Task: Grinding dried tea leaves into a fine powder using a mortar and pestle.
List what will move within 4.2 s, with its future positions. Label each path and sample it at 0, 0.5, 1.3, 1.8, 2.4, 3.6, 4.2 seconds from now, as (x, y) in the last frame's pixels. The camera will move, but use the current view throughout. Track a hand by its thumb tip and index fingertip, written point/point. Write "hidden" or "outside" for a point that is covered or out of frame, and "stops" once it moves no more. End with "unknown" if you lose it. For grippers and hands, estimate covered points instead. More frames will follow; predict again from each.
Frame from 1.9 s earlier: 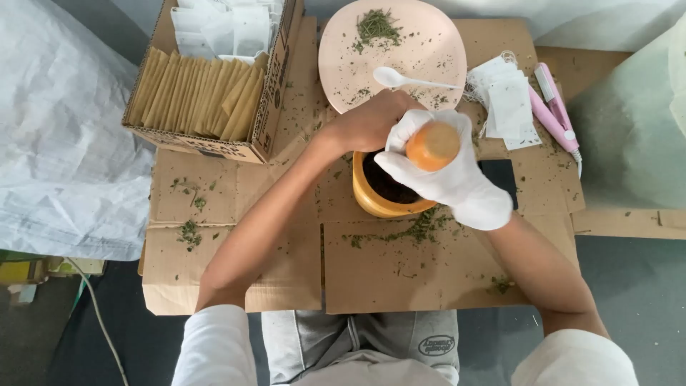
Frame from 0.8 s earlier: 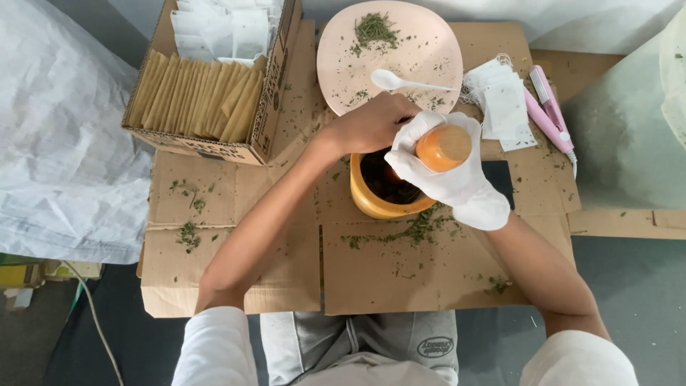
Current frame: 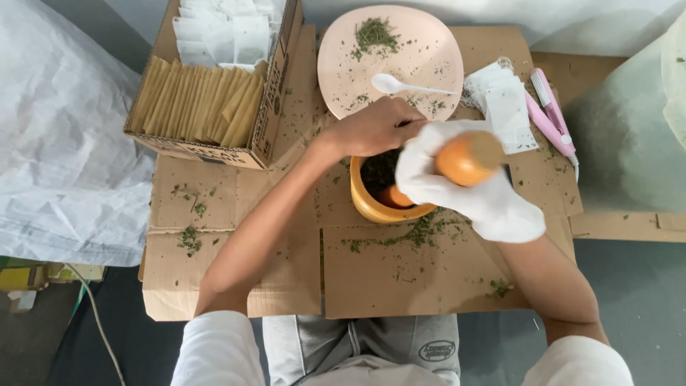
orange wooden pestle: (439, 172) (460, 160) (421, 153) (429, 169) (432, 165) (422, 162) (409, 197)
left hand: (424, 130)/(401, 154) (420, 127)/(405, 154) (439, 125)/(417, 145) (433, 128)/(405, 156) (432, 127)/(397, 148) (435, 140)/(404, 155) (432, 131)/(404, 155)
right hand: (382, 157)/(402, 162) (375, 164)/(385, 163) (384, 151)/(399, 151) (388, 184)/(404, 183) (387, 166)/(410, 167) (393, 150)/(402, 153) (368, 209)/(387, 205)

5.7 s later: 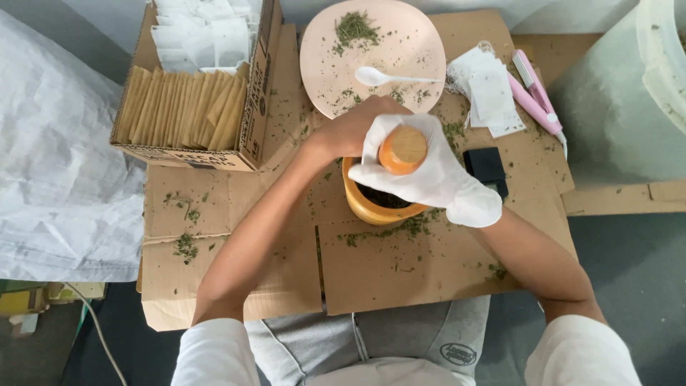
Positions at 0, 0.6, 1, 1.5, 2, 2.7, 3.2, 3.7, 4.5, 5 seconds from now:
orange wooden pestle: (399, 159) (401, 156) (410, 158) (417, 174) (416, 172) (419, 176) (433, 152) (449, 170) (458, 161) (435, 157)
left hand: (418, 152)/(402, 153) (421, 151)/(399, 154) (419, 133)/(393, 151) (415, 123)/(393, 150) (432, 128)/(411, 158) (419, 128)/(401, 156) (422, 133)/(401, 161) (428, 124)/(385, 137) (422, 121)/(399, 152) (423, 124)/(395, 151)
right hand: (355, 162)/(373, 166) (363, 159)/(372, 161) (363, 167)/(383, 162) (375, 192)/(378, 181) (370, 176)/(382, 178) (393, 158)/(408, 169) (393, 144)/(400, 138) (436, 154)/(451, 181) (475, 145)/(495, 156) (413, 136)/(429, 147)

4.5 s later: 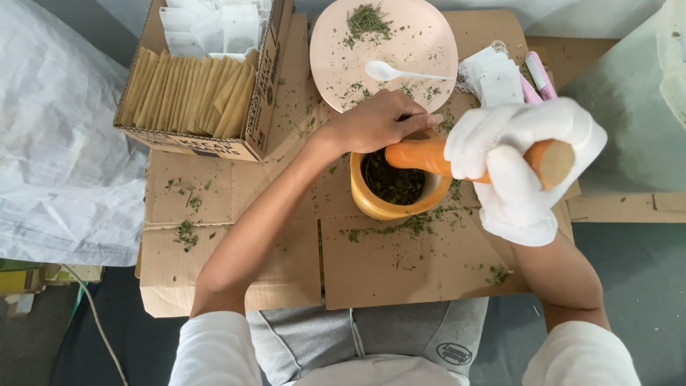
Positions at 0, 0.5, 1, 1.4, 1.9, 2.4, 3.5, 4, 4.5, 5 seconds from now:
orange wooden pestle: (472, 159) (447, 154) (444, 151) (440, 153) (431, 147) (420, 150) (423, 149) (419, 167) (411, 165) (424, 153)
left hand: (432, 117)/(407, 148) (433, 121)/(403, 147) (427, 121)/(400, 145) (427, 122)/(399, 145) (439, 134)/(422, 152) (428, 129)/(405, 145) (440, 125)/(407, 149) (433, 125)/(412, 150) (425, 110)/(400, 135) (424, 123)/(399, 142)
right hand: (491, 143)/(510, 155) (425, 132)/(442, 144) (413, 132)/(426, 146) (408, 139)/(417, 143) (398, 146)/(408, 152) (385, 151)/(402, 158) (398, 151)/(415, 146) (383, 176)/(395, 170) (376, 176)/(393, 169) (384, 155)/(401, 156)

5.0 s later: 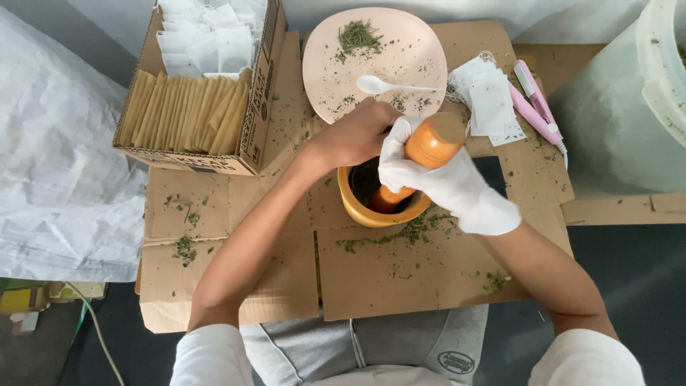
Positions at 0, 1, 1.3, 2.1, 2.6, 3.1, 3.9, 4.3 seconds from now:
orange wooden pestle: (414, 166) (427, 150) (417, 158) (413, 188) (404, 157) (404, 171) (438, 150) (399, 184)
right hand: (375, 169)/(391, 169) (406, 128)/(414, 135) (385, 152)/(404, 163) (377, 209)/(391, 208) (369, 157)/(383, 161) (363, 179)/(378, 180) (403, 146)/(415, 152) (361, 196)/(377, 193)

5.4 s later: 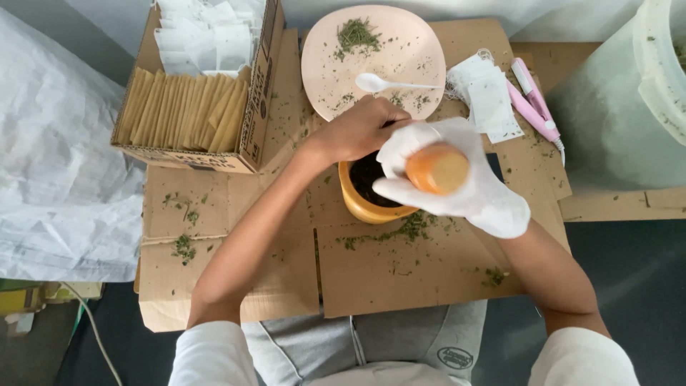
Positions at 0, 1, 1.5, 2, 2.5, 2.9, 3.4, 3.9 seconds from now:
orange wooden pestle: (424, 175) (436, 151) (429, 160) (451, 155) (435, 153) (431, 154) (422, 158) (419, 166)
left hand: (411, 129)/(397, 153) (412, 127)/(385, 141) (417, 128)/(383, 142) (425, 123)/(383, 137) (417, 119)/(388, 144) (413, 123)/(394, 150) (410, 121)/(405, 143) (412, 121)/(392, 147)
right hand: (375, 190)/(392, 181) (406, 155)/(428, 127) (405, 140)/(430, 151) (451, 135)/(470, 159) (426, 125)/(439, 149) (412, 133)/(421, 153) (390, 156)/(400, 151) (380, 173)/(394, 154)

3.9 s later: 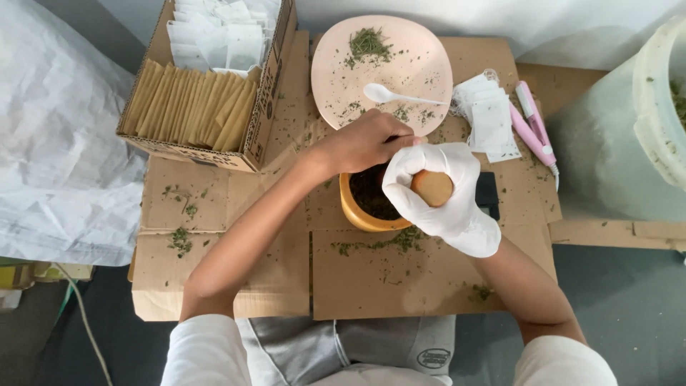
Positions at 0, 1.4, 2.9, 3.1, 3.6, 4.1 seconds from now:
orange wooden pestle: (418, 187) (423, 181) (417, 184) (410, 204) (414, 189) (414, 188)
left hand: (415, 140)/(393, 163) (421, 153)/(409, 171) (416, 141)/(390, 163) stops
right hand: (380, 190)/(396, 173) (374, 189)/(392, 187) (414, 164)/(421, 178) (417, 177)/(429, 190) (425, 150)/(444, 160) (426, 146)/(448, 155)

